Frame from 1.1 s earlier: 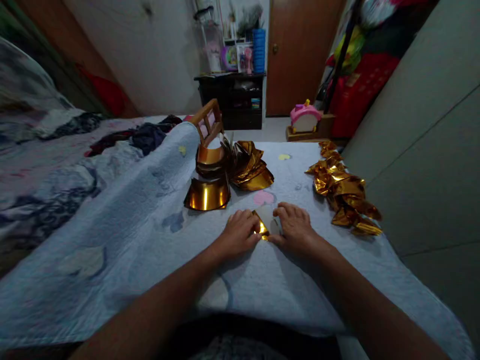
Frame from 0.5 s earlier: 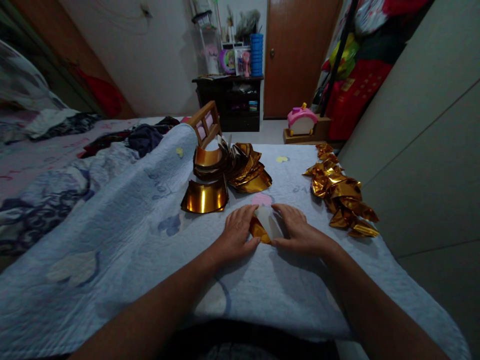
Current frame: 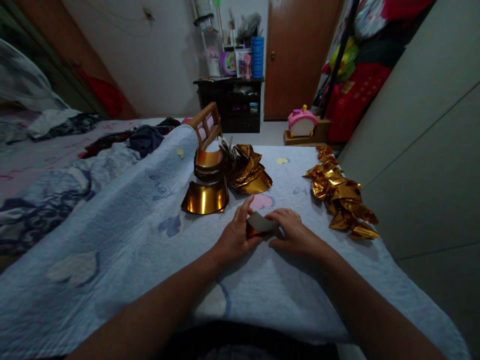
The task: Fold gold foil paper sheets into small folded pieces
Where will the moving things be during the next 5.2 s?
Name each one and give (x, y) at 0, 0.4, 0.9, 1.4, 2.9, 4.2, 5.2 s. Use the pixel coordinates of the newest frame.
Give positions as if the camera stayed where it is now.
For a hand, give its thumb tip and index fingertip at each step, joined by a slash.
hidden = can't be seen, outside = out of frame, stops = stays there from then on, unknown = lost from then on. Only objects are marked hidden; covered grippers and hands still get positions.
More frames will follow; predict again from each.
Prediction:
small folded gold foil sheet with white backing: (261, 225) (257, 213) (262, 211) (266, 216) (260, 235) stops
left hand: (261, 237)/(254, 196) (263, 227)/(247, 194) (263, 231)/(247, 192) (256, 233)/(263, 223) (255, 243)/(258, 241) (255, 234)/(251, 239) (253, 235)/(251, 239)
right hand: (272, 243)/(262, 222) (269, 234)/(269, 204) (271, 215)/(272, 212) (276, 216)/(281, 212) (264, 240)/(262, 241) (262, 234)/(263, 236) (263, 232)/(263, 236)

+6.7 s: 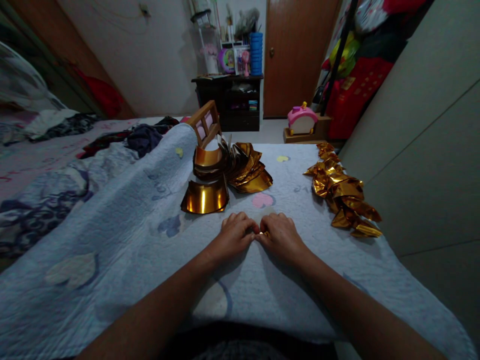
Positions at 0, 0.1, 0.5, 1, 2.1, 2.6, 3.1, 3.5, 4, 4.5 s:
small folded gold foil sheet with white backing: (259, 231) (259, 231) (260, 232) (262, 232) (266, 226) (260, 220) (258, 214) (268, 244) (269, 241) (267, 227)
left hand: (255, 236)/(256, 236) (254, 236)/(257, 235) (254, 236)/(258, 235) (254, 237)/(259, 235) (262, 236)/(263, 233) (263, 234)/(257, 194) (272, 231)/(252, 192) (263, 221)/(263, 226) (264, 222)/(261, 226) (260, 223)/(264, 223)
right hand: (256, 234)/(262, 233) (256, 234)/(261, 232) (261, 233)/(256, 225) (269, 235)/(255, 221) (275, 221)/(277, 219) (268, 223)/(267, 221) (267, 210)/(269, 216) (266, 226)/(269, 231) (267, 218)/(269, 227) (273, 218)/(277, 218)

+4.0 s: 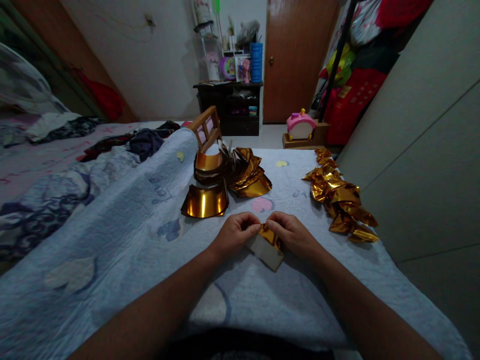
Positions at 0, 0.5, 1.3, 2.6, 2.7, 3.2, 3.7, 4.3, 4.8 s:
small folded gold foil sheet with white backing: (268, 246) (266, 232) (266, 230) (262, 228) (261, 229) (261, 226) (260, 229) stops
left hand: (263, 227)/(260, 230) (259, 227)/(263, 227) (258, 236)/(264, 232) (255, 240)/(259, 238) (252, 239)/(256, 239) (254, 241)/(257, 239) (255, 237)/(256, 239) (255, 238)/(256, 238) (253, 233)/(257, 236)
right hand: (266, 223)/(269, 231) (272, 222)/(276, 223) (278, 222)/(279, 224) (273, 239)/(269, 243) (272, 242)/(268, 243) (260, 242)/(258, 245) (264, 236)/(260, 236) stops

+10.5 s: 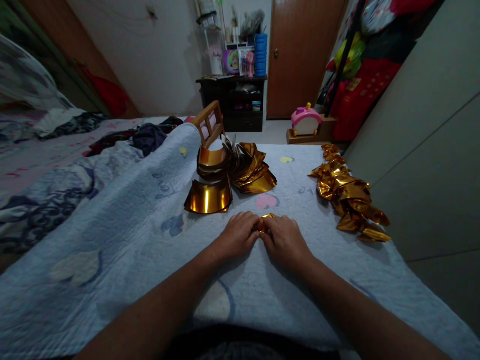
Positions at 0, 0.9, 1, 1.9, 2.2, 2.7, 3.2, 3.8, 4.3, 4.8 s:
small folded gold foil sheet with white backing: (263, 224) (266, 227) (269, 227) (270, 232) (272, 238) (274, 236) (276, 237) stops
left hand: (259, 233)/(259, 233) (258, 233)/(261, 233) (259, 233)/(263, 232) (267, 237)/(265, 207) (270, 244)/(276, 231) (273, 243)/(276, 230) (270, 246)/(275, 230) (273, 245)/(279, 234) stops
right hand: (262, 232)/(262, 231) (282, 234)/(270, 230) (283, 221)/(280, 223) (278, 220)/(280, 219) (273, 223)/(276, 217) (276, 219)/(277, 212) (281, 221)/(278, 214) (285, 222)/(283, 223) (283, 225)/(279, 228) (281, 226)/(277, 231)

